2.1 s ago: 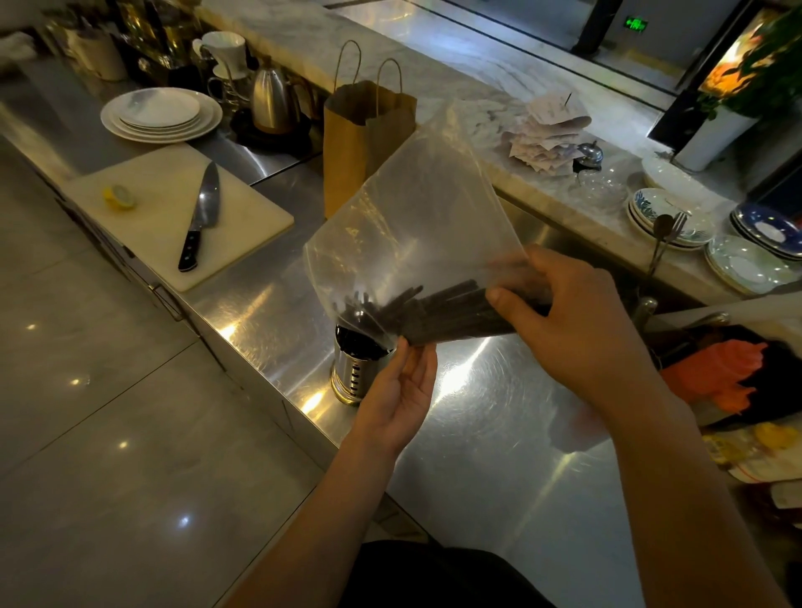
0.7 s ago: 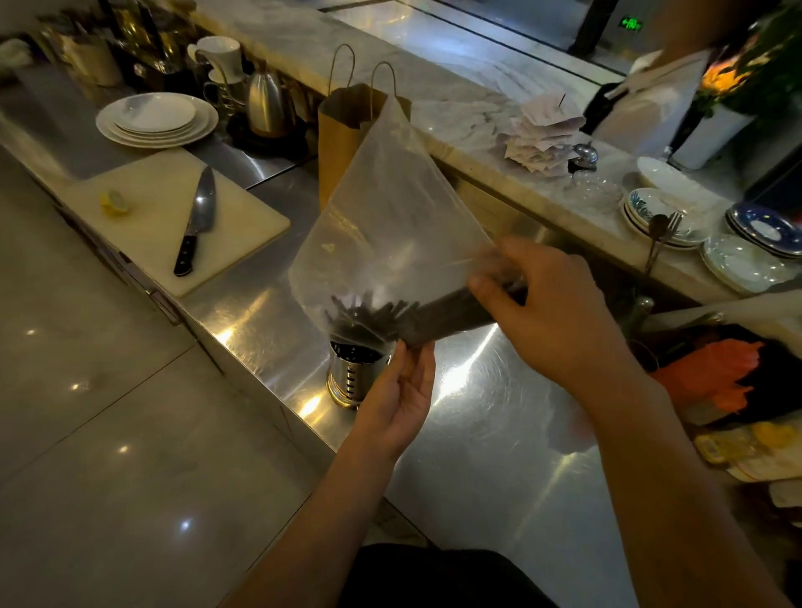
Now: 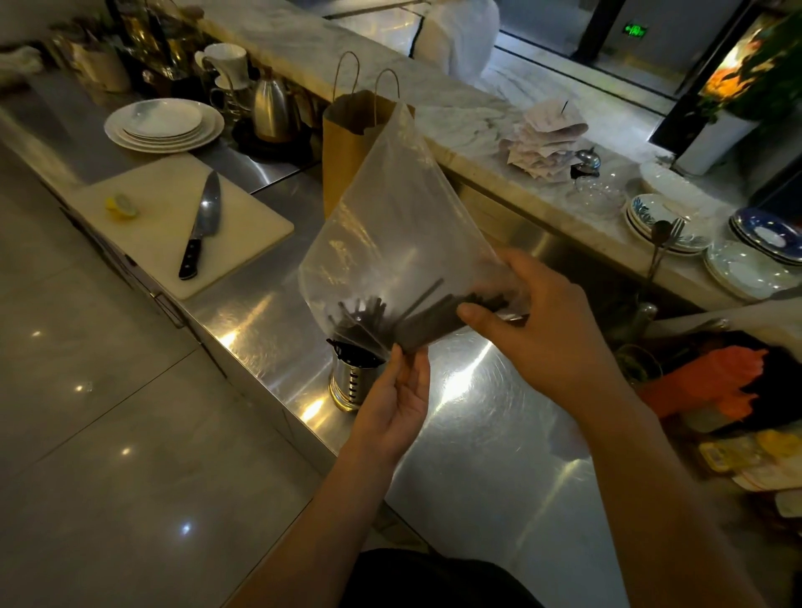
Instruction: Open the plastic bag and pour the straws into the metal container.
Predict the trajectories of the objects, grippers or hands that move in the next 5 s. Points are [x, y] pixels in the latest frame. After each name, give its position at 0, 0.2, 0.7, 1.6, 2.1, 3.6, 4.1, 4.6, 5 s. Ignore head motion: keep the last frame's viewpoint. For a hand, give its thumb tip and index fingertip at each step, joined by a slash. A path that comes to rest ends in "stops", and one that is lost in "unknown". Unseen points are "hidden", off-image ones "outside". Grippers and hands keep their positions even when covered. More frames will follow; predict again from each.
clear plastic bag: [401, 244] [405, 245] [394, 241] [369, 247] [366, 240] [345, 253] [347, 246] [369, 238] [411, 233]
large bunch of black straws: [414, 326] [416, 324] [401, 322] [385, 311] [384, 310] [364, 322] [366, 333] stops
left hand: [405, 348]/[417, 337] [408, 349]/[423, 338] [370, 369]/[385, 372] [330, 300]/[308, 279] [321, 293]/[301, 280] [306, 300]/[293, 294] [307, 299]/[294, 291] [320, 296]/[307, 285] [331, 290]/[316, 272]
right hand: [461, 305]/[474, 254] [472, 297]/[481, 251] [460, 280]/[465, 240] [424, 260]/[440, 215] [416, 298]/[413, 291] [401, 306]/[401, 302] [407, 300]/[405, 303] [425, 300]/[422, 303] [446, 306]/[444, 305]

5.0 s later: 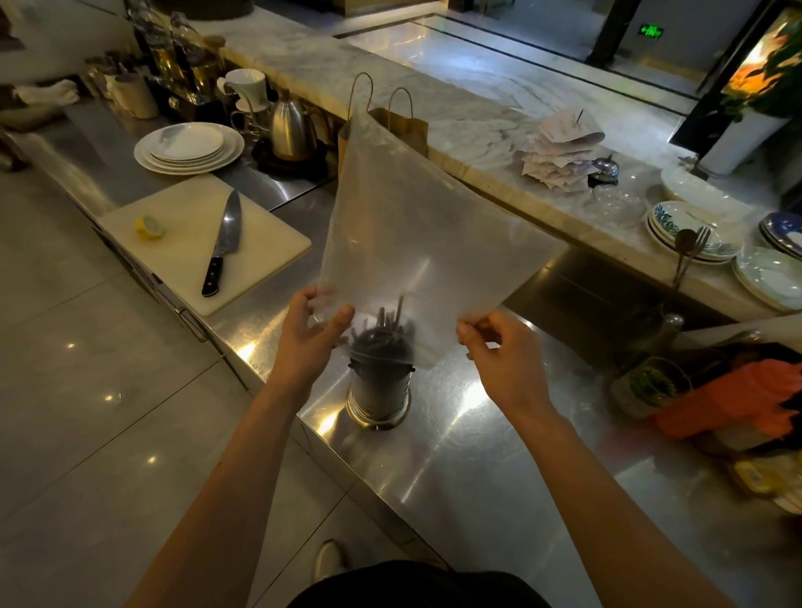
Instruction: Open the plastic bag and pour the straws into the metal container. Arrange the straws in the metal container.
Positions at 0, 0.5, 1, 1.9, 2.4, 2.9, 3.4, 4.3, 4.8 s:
clear plastic bag: [426, 251] [476, 245] [569, 254] [572, 364] [533, 431] [520, 433] stops
left hand: [347, 309]/[333, 291] [377, 284]/[356, 266] [447, 288]/[434, 278] [501, 391]/[489, 389] [469, 440]/[461, 445] [451, 458]/[437, 446] [385, 397]/[341, 342] [398, 373]/[394, 314] [399, 362]/[379, 311]
right hand: [462, 324]/[460, 323] [494, 327]/[491, 320] [569, 353]/[566, 344] [617, 433]/[617, 423] [585, 466]/[583, 459] [565, 491]/[571, 478] [425, 391]/[450, 352] [418, 354]/[401, 336] [385, 394]/[425, 345]

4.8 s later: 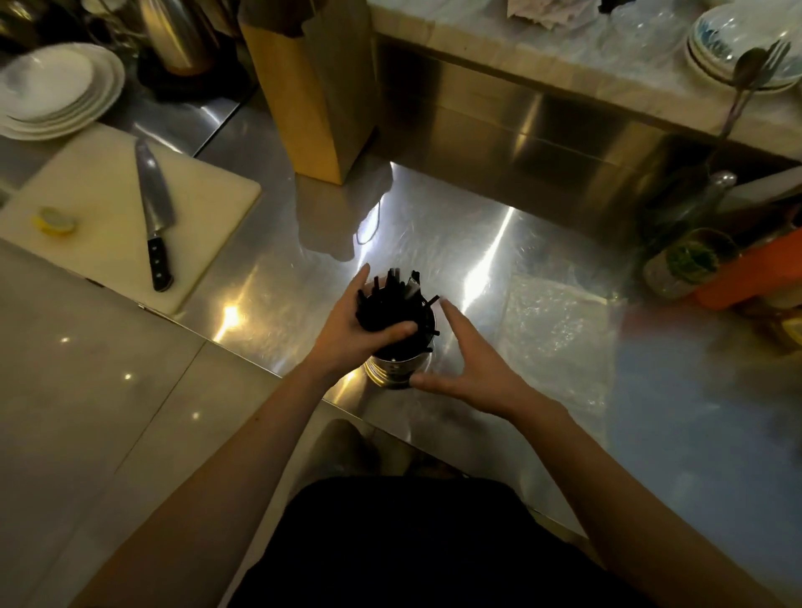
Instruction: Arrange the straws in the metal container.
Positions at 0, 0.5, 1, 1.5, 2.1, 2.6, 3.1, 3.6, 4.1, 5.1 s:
large bunch of black straws: [395, 311] [406, 303] [401, 294] [396, 293] [389, 291] [383, 297] [387, 288] [383, 287] [363, 265] [424, 315]
small bunch of black straws: hidden hidden hidden hidden hidden hidden hidden hidden [529, 270] [494, 278]
left hand: [415, 329]/[372, 266] [416, 331]/[427, 297] [425, 324]/[431, 300] [421, 326]/[430, 267] [415, 320]/[422, 255] [393, 312]/[388, 266] [397, 298]/[398, 270] [397, 301]/[396, 267] [415, 294]/[416, 249] [505, 280]/[517, 254]
right hand: [410, 374]/[439, 295] [405, 329]/[440, 269] [394, 320]/[431, 253] [404, 325]/[445, 259] [408, 323]/[436, 282] [427, 307]/[430, 298] [446, 292]/[440, 285] [435, 291]/[436, 286] [617, 264]/[614, 251] [548, 346]/[548, 336]

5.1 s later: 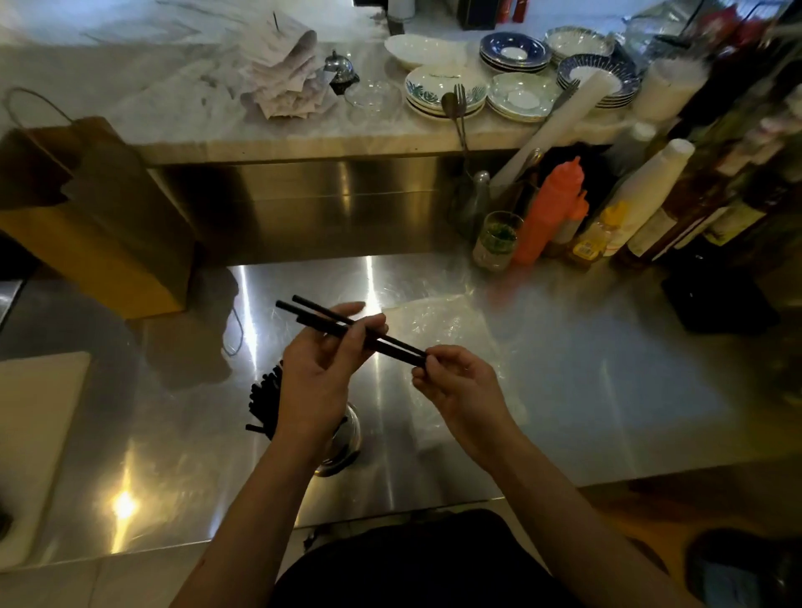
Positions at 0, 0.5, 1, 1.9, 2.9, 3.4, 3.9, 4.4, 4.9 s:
large bunch of black straws: [269, 401] [269, 401] [260, 419] [254, 404] [274, 417] [280, 410] [283, 408] [283, 406] [276, 405]
small bunch of black straws: [355, 332] [261, 372] hidden hidden hidden hidden hidden hidden hidden
small bunch of black straws: hidden hidden hidden [352, 332] [257, 361] hidden hidden hidden hidden
left hand: [361, 332]/[360, 305] [268, 367]/[278, 348] [268, 406]/[253, 365] [272, 373]/[267, 350] [264, 354]/[285, 343] [289, 403]/[278, 364] [258, 398]/[256, 375] [260, 396]/[258, 376] [260, 377]/[255, 355]
right hand: [428, 361]/[423, 353] [362, 380]/[360, 368] [298, 379]/[290, 346] [391, 280]/[387, 264] [358, 355]/[353, 346] [308, 355]/[295, 338] [283, 369]/[269, 356] [301, 362]/[294, 363] [348, 264]/[339, 253]

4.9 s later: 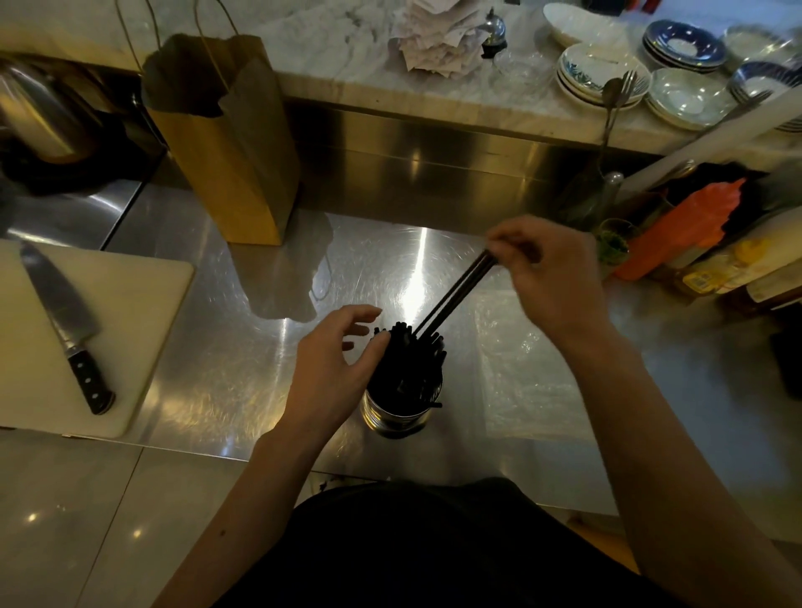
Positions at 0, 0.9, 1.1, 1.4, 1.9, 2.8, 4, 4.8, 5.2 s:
small bunch of black straws: [457, 293] [386, 290] [386, 298] [391, 338] hidden hidden hidden hidden hidden
small bunch of black straws: hidden hidden hidden hidden hidden hidden hidden [427, 318] [444, 297]
left hand: [385, 331]/[380, 308] [377, 267]/[401, 259] [394, 283]/[417, 278] [414, 339]/[431, 330] [401, 343]/[410, 321] [383, 353]/[383, 329] [388, 339]/[391, 325] [381, 329]/[388, 314] [364, 312]/[369, 289]
right hand: [502, 241]/[494, 228] [468, 311]/[464, 303] [467, 317]/[463, 306] [463, 323]/[455, 315] [446, 336]/[436, 325] [398, 325]/[384, 313] [411, 321]/[404, 316] [433, 294]/[422, 295] [483, 254]/[471, 250]

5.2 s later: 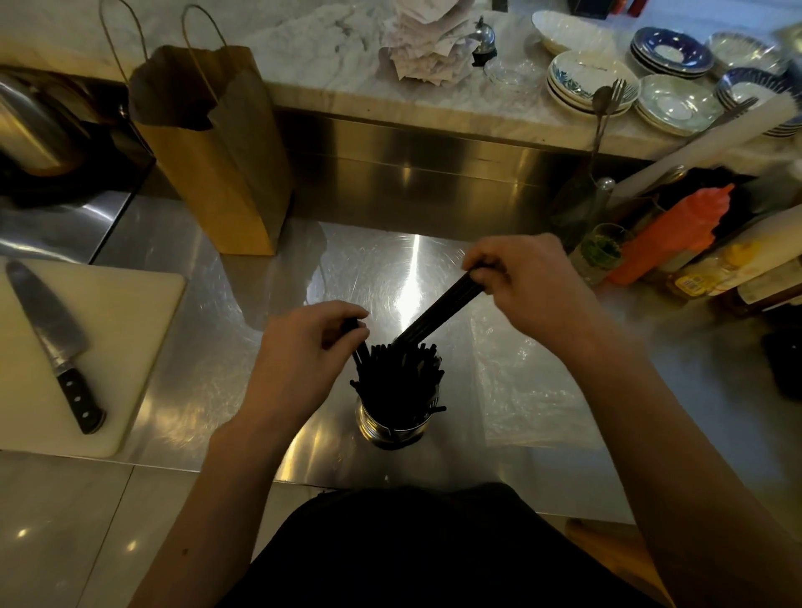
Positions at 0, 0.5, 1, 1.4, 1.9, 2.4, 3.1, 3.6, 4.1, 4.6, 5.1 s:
small bunch of black straws: [441, 310] [460, 275] [419, 226] [416, 186] [414, 189] [406, 207] [361, 231] [345, 233] [374, 234] [372, 228] [440, 284]
small bunch of black straws: [358, 347] [326, 312] [366, 274] [410, 271] [415, 271] [378, 261] [327, 229] [309, 228] [354, 225] [367, 228] [435, 284]
left hand: [361, 327]/[365, 304] [290, 281]/[287, 259] [298, 305]/[298, 300] [354, 320]/[351, 313] [383, 337]/[380, 315] [382, 329]/[386, 322] [399, 268]/[387, 253] [397, 273]/[400, 259] [406, 297]/[413, 280] [390, 291]/[410, 286] [413, 352]/[421, 362]
right hand: [480, 266]/[467, 262] [545, 261]/[538, 243] [475, 286]/[473, 273] [435, 277]/[432, 259] [427, 281]/[420, 264] [452, 280]/[450, 267] [443, 278]/[444, 262] [425, 286]/[423, 269] [416, 320]/[412, 305] [405, 331]/[397, 301] [426, 241]/[422, 229]

